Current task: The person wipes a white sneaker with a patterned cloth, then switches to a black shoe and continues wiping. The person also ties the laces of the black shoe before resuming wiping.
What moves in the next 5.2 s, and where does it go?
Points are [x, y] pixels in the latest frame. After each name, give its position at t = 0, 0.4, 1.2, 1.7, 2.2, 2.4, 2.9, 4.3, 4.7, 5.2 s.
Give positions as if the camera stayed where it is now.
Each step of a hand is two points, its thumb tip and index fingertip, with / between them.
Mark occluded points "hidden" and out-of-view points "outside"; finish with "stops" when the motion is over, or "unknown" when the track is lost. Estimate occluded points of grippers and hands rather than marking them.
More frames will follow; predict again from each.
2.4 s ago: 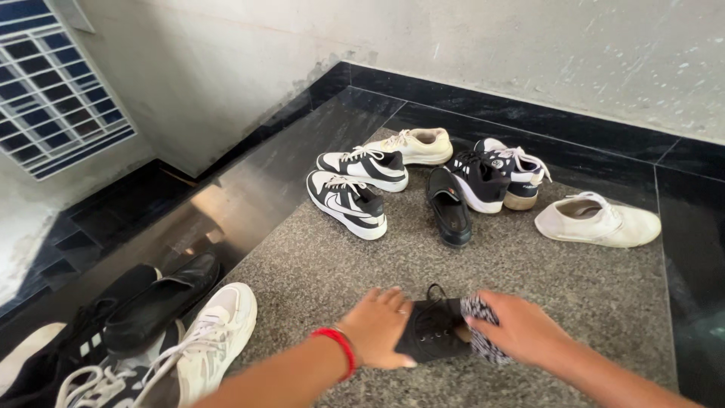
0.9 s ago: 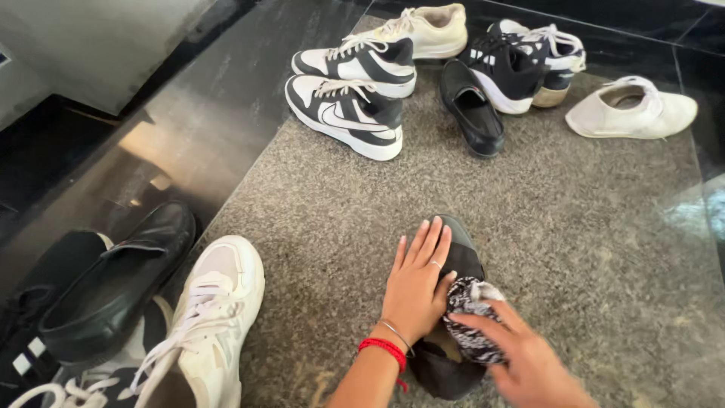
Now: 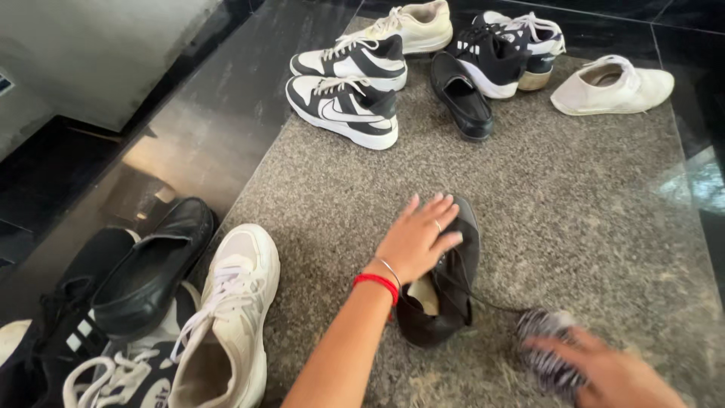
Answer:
black lace-up canvas shoe: [442, 274] [439, 271] [447, 296] [447, 292] [445, 297] [444, 296] [438, 295] [431, 305] [423, 301] [416, 317]
black-and-white patterned cloth: [552, 351] [509, 308] [463, 283] [497, 268] [495, 278] [507, 270] [462, 288] [470, 286] [455, 353] [451, 292]
left hand: [464, 235]/[458, 203] [464, 295]/[428, 291] [436, 276]/[427, 278] [436, 267]/[427, 281] [433, 272]/[423, 282] [430, 271]/[423, 285] [427, 269]/[419, 286] [415, 275]/[407, 287] [416, 270]/[405, 288] [425, 311]/[418, 321]
right hand: [527, 343]/[494, 292] [503, 297]/[503, 265] [456, 308]/[466, 278] [495, 266]/[517, 250] [485, 283]/[505, 255] [496, 236]/[527, 247] [469, 300]/[472, 272] [475, 287]/[480, 264] [442, 310]/[437, 317] [457, 304]/[463, 270]

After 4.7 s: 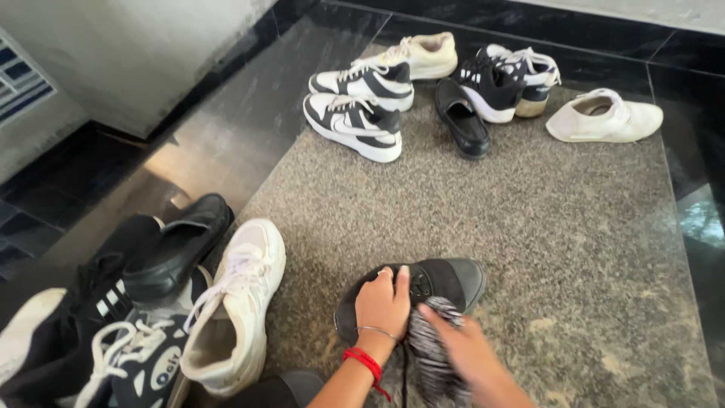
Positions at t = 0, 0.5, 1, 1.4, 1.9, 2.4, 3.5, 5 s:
black lace-up canvas shoe: [410, 297] [402, 308] [408, 325] [411, 323] [413, 324] [411, 323] [419, 313] [444, 319]
black-and-white patterned cloth: [436, 346] [436, 292] [430, 309] [426, 304] [434, 310] [448, 294] [528, 338] [442, 236]
left hand: [405, 269]/[395, 286] [410, 303]/[403, 313] [406, 298]/[399, 313] [407, 296]/[401, 312] [408, 293]/[399, 310] [405, 293]/[397, 313] [425, 280]/[413, 296] [447, 288]/[434, 311]
right hand: [427, 306]/[422, 314] [441, 302]/[448, 272] [423, 302]/[442, 297] [417, 312]/[437, 313] [432, 315]/[453, 312] [438, 295]/[459, 301] [529, 306]/[526, 328] [436, 228]/[458, 226]

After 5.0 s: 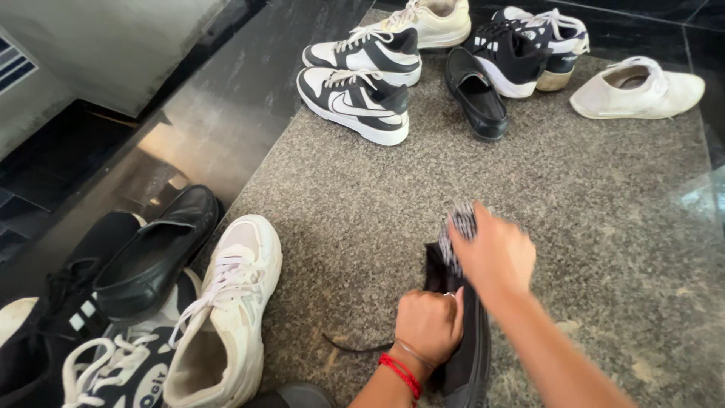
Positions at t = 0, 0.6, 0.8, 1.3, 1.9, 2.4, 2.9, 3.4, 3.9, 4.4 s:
black lace-up canvas shoe: [459, 329] [461, 346] [467, 348] [463, 346] [461, 328] [471, 331] [480, 315] [461, 366] [449, 387] [450, 354]
black-and-white patterned cloth: [459, 232] [470, 282] [469, 245] [480, 287] [471, 330] [478, 374] [499, 397] [548, 297] [586, 354] [547, 282]
left hand: [464, 294]/[447, 318] [466, 318]/[449, 329] [470, 306]/[451, 326] [464, 322]/[447, 329] [476, 325]/[459, 321] [476, 295]/[454, 317] [536, 232]/[502, 251] [518, 297]/[511, 335] [532, 328]/[516, 374] [494, 271]/[497, 326]
right hand: [452, 224]/[477, 221] [460, 270]/[492, 275] [462, 230]/[490, 241] [474, 269]/[503, 280] [459, 313]/[482, 310] [466, 356]/[484, 355] [495, 382]/[499, 376] [543, 259]/[566, 288] [580, 320]/[581, 331] [539, 266]/[549, 288]

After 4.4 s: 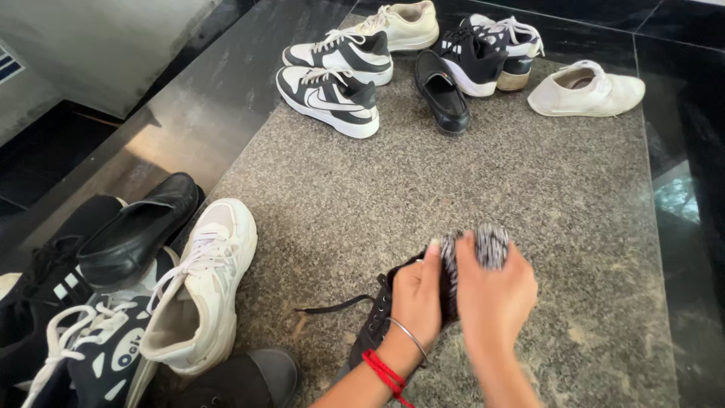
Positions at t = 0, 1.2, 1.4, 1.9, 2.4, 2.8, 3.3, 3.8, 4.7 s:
black lace-up canvas shoe: [397, 315] [425, 266] [414, 272] [408, 264] [389, 268] [376, 262] [391, 284] [405, 283] [408, 289]
black-and-white patterned cloth: [476, 255] [482, 324] [483, 348] [423, 304] [389, 289] [378, 282] [420, 336] [394, 281] [472, 266]
left hand: [432, 246]/[435, 292] [456, 300]/[450, 297] [452, 307]/[424, 300] [418, 258]/[420, 290] [383, 263]/[377, 301] [388, 265]/[391, 294] [411, 300]/[396, 329] [381, 274]/[394, 239] [377, 283]/[383, 245]
right hand: [468, 241]/[480, 261] [493, 289]/[475, 292] [519, 322]/[496, 328] [426, 284]/[445, 278] [410, 275]/[427, 281] [401, 265]/[428, 263] [432, 324]/[447, 327] [403, 271]/[433, 263] [491, 244]/[488, 257]

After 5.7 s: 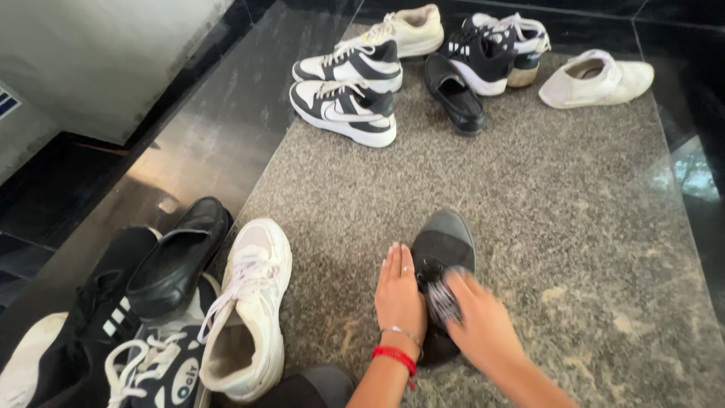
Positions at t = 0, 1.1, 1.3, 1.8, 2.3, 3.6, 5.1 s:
black lace-up canvas shoe: [439, 286] [444, 296] [441, 294] [437, 291] [438, 291] [443, 296] [438, 300]
black-and-white patterned cloth: [445, 299] [553, 335] stops
left hand: [405, 279]/[401, 242] [446, 294]/[438, 258] [435, 253]/[425, 259] [421, 273]/[413, 252] [431, 271]/[413, 277] [435, 269]/[434, 268] [436, 282]/[432, 274]
right hand: [451, 317]/[452, 280] [458, 261]/[463, 273] [444, 239]/[442, 223] [443, 297]/[449, 281] [445, 281]/[442, 270] [468, 272]/[445, 269] [452, 259]/[447, 268]

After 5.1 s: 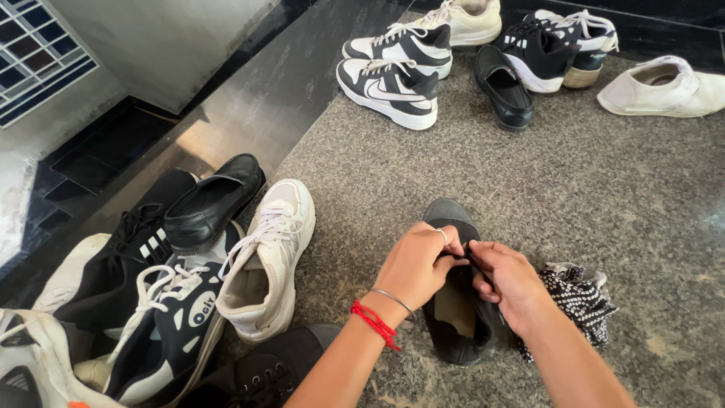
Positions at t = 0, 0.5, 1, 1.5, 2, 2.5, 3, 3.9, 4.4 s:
black lace-up canvas shoe: [455, 281] [449, 284] [446, 285] [449, 282] [453, 279] [456, 280] [457, 274] [461, 280] [476, 288]
left hand: [456, 259]/[453, 251] [443, 262]/[447, 256] [439, 257]/[435, 253] [438, 247]/[433, 240] [444, 242]/[432, 239] [450, 246]/[455, 247] [447, 242]/[452, 246] [450, 245]/[450, 250] [457, 247]/[448, 249]
right hand: [476, 245]/[470, 253] [462, 248]/[457, 250] [447, 269]/[445, 257] [450, 263]/[465, 240] [456, 270]/[467, 257] [454, 266]/[456, 253] [466, 263]/[462, 248] [472, 269]/[475, 275] [484, 288]/[501, 302]

